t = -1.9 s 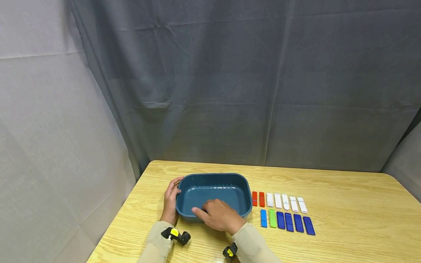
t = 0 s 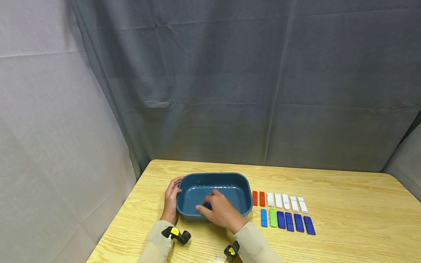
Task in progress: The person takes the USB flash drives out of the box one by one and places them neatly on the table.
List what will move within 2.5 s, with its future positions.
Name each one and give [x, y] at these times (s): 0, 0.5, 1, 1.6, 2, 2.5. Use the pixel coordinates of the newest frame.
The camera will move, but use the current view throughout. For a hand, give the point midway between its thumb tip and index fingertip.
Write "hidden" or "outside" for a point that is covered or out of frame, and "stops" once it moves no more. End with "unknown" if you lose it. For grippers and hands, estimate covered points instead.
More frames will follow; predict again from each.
blue USB flash drive: [208, 206] [208, 201] [209, 200] [202, 194] [203, 188] [230, 199]
right hand: [206, 206] [211, 201] [211, 200] [205, 193] [206, 189] [231, 198]

